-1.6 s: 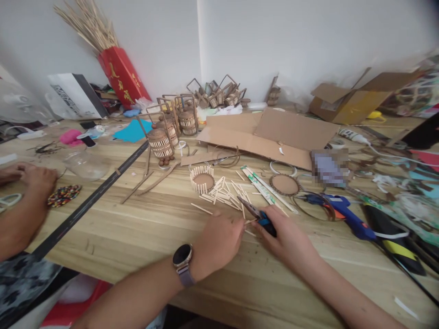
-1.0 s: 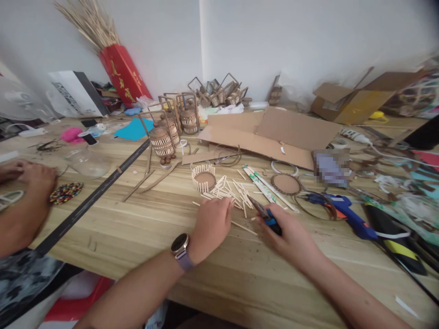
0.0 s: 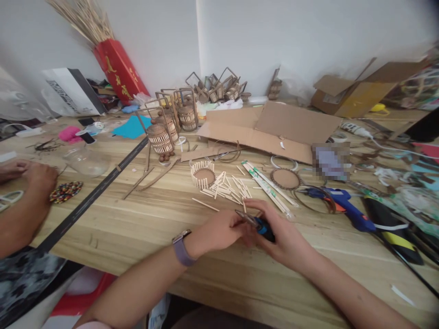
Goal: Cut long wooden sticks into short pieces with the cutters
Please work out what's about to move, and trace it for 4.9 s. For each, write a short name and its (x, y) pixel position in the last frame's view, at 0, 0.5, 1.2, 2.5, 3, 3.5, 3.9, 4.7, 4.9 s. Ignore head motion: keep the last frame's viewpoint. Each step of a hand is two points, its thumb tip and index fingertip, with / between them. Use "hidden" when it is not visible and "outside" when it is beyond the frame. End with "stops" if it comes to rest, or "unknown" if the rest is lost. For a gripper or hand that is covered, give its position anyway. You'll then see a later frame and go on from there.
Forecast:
blue-handled cutting pliers: (259, 226) (255, 220) (278, 215) (270, 228) (271, 229) (269, 230) (267, 225) (267, 225) (272, 221)
half-length wooden stick: (245, 226) (243, 207) (241, 200) (255, 217) (256, 218) (256, 216) (256, 212) (259, 210) (253, 197)
small bunch of short wooden stick pieces: hidden hidden (236, 203) (248, 219) (249, 219) (249, 219) (248, 216) (249, 215) (244, 205)
left hand: (251, 226)/(252, 241) (258, 211)/(256, 220) (250, 205)/(247, 212) (262, 227)/(261, 236) (262, 229)/(261, 238) (261, 228)/(260, 238) (260, 221)/(257, 235) (257, 218)/(257, 234) (249, 206)/(250, 220)
right hand: (254, 227)/(245, 207) (244, 224)/(246, 199) (263, 220)/(263, 225) (262, 239)/(260, 241) (263, 241)/(263, 242) (265, 246)/(265, 246) (258, 234)/(256, 237) (258, 231)/(259, 235) (262, 224)/(258, 224)

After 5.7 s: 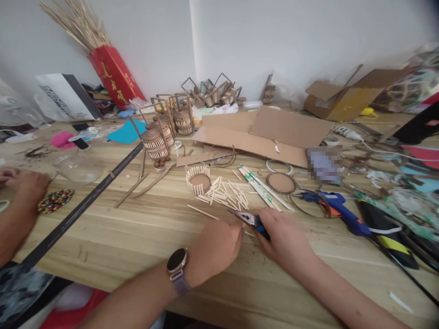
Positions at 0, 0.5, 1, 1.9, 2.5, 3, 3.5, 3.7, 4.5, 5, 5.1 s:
blue-handled cutting pliers: (256, 222) (274, 209) (259, 227) (246, 233) (251, 242) (271, 218) (248, 237) (249, 236) (270, 219) (265, 223) (262, 225)
long wooden stick: (213, 217) (213, 217) (213, 217) (213, 217) (213, 217) (223, 225) (222, 195) (226, 195) (258, 193) (230, 189) (228, 190)
half-length wooden stick: (245, 227) (248, 219) (242, 222) hidden hidden hidden hidden hidden hidden hidden hidden
small bunch of short wooden stick pieces: (243, 215) (245, 218) (240, 221) (218, 182) (223, 195) hidden hidden hidden hidden (237, 221) (237, 221)
left hand: (242, 229)/(242, 233) (247, 218)/(248, 232) (253, 224)/(246, 234) (221, 192)/(226, 185) (225, 198)/(227, 207) (223, 211)/(229, 210) (234, 201)/(231, 212) (242, 210)/(239, 221) (258, 233)/(260, 239) (248, 212)/(246, 221) (247, 210)/(245, 219)
right hand: (257, 225)/(254, 226) (261, 210)/(268, 218) (247, 234)/(248, 234) (257, 240)/(242, 230) (267, 242)/(250, 241) (284, 213)/(268, 214) (245, 237)/(241, 228) (246, 233)/(241, 225) (248, 220)/(256, 220) (241, 229)/(248, 218) (242, 231)/(246, 220)

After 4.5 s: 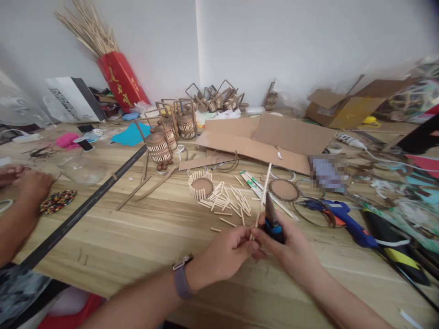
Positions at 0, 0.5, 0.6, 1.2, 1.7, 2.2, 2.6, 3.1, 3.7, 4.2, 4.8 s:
blue-handled cutting pliers: (274, 228) (268, 231) (265, 233) (257, 245) (264, 231) (265, 235) (263, 238) (264, 239) (261, 236) (262, 235) (261, 231)
long wooden stick: (263, 201) (234, 197) (234, 197) (238, 191) (225, 182) (249, 200) (256, 210) (258, 211) (258, 207) (261, 205) (256, 187)
small bunch of short wooden stick pieces: hidden (240, 229) (240, 229) (245, 229) (241, 218) (238, 232) (241, 238) (242, 239) (240, 233) (242, 229) (236, 220)
left hand: (261, 241)/(263, 248) (252, 219)/(249, 229) (250, 217)/(248, 227) (253, 225)/(252, 235) (243, 211)/(241, 221) (250, 226)/(246, 242) (257, 234)/(253, 251) (256, 237)/(252, 255) (248, 232)/(246, 243) (247, 227)/(249, 245) (240, 216)/(241, 229)
right hand: (251, 227)/(259, 227) (244, 236)/(250, 225) (244, 239)/(249, 227) (247, 239)/(245, 247) (259, 247)/(251, 238) (269, 252)/(258, 247) (268, 258)/(256, 250) (268, 259)/(257, 253) (262, 252)/(253, 250) (265, 253)/(251, 243) (260, 242)/(252, 238)

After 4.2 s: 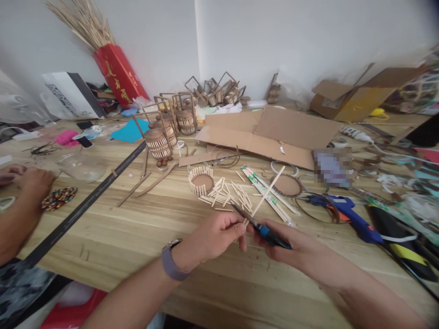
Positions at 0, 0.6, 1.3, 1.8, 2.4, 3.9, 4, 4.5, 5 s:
blue-handled cutting pliers: (263, 231) (262, 227) (263, 221) (258, 222) (274, 217) (253, 231) (253, 230) (275, 218) (270, 229)
long wooden stick: (263, 201) (258, 183) (284, 213) (284, 217) (276, 215) (245, 204) (245, 203) (238, 194) (254, 203)
small bunch of short wooden stick pieces: (244, 225) (238, 216) hidden hidden (249, 230) hidden hidden (233, 212) (244, 220)
left hand: (249, 223)/(250, 241) (241, 213)/(242, 225) (242, 230)/(245, 234) (237, 234)/(241, 240) (249, 227)/(249, 240) (260, 224)/(254, 227) (262, 224)/(256, 228) (244, 208)/(242, 215) (255, 221)/(251, 233)
right hand: (267, 250)/(252, 239) (262, 238)/(254, 234) (260, 224)/(259, 220) (259, 227)/(260, 227) (263, 220)/(266, 226) (248, 234)/(246, 208) (248, 234)/(246, 208) (267, 228)/(261, 223) (272, 245)/(258, 238)

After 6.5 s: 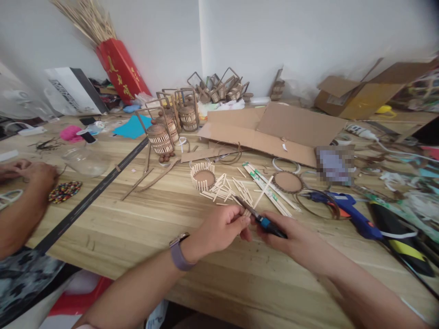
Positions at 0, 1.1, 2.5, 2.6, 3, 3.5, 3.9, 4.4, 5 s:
blue-handled cutting pliers: (264, 223) (281, 210) (281, 211) (276, 218) (259, 225) (263, 226) (256, 223) (269, 217) (280, 222)
long wooden stick: (259, 200) (249, 186) (268, 217) (261, 225) (248, 230) (246, 232) (243, 220) (242, 202) (243, 201)
small bunch of short wooden stick pieces: (245, 215) (234, 202) (242, 206) (242, 207) hidden hidden hidden (238, 208) (237, 205)
left hand: (251, 217)/(249, 231) (239, 201)/(239, 214) (247, 208)/(245, 221) (247, 206)/(245, 218) (258, 221)/(258, 231) (263, 227)/(256, 234) (262, 219)/(258, 224) (254, 209)/(252, 217) (248, 206)/(247, 213)
right hand: (261, 233)/(254, 234) (269, 213)/(266, 210) (264, 217)/(269, 222) (263, 220)/(263, 223) (257, 231)/(248, 207) (255, 229)/(248, 199) (244, 228)/(248, 197) (254, 223)/(253, 210) (273, 231)/(269, 234)

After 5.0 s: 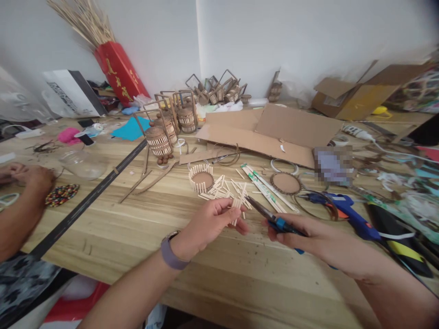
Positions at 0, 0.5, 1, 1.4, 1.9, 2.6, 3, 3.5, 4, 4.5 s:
blue-handled cutting pliers: (279, 224) (269, 230) (266, 231) (265, 230) (264, 229) (287, 206) (262, 220) (259, 218) (259, 215) (260, 236)
long wooden stick: (241, 203) (252, 218) (253, 219) (253, 217) (254, 214) (248, 203) (248, 223) (245, 221) (245, 218) (244, 211)
small bunch of short wooden stick pieces: (235, 207) (246, 222) (246, 223) (244, 220) (244, 218) (239, 209) hidden hidden hidden (240, 215)
left hand: (246, 208)/(246, 215) (261, 223)/(253, 239) (260, 223)/(253, 239) (257, 220)/(250, 236) (255, 216)/(253, 235) (242, 209)/(243, 222) (242, 222)/(244, 223) (238, 222)/(238, 227) (239, 219)/(241, 226) (256, 220)/(247, 230)
right hand: (271, 233)/(267, 236) (265, 243)/(257, 243) (265, 246)/(259, 245) (261, 241)/(257, 244) (262, 241)/(256, 242) (274, 211)/(270, 206) (259, 220)/(255, 219) (258, 222)/(255, 221) (254, 217)/(255, 220) (250, 237)/(244, 232)

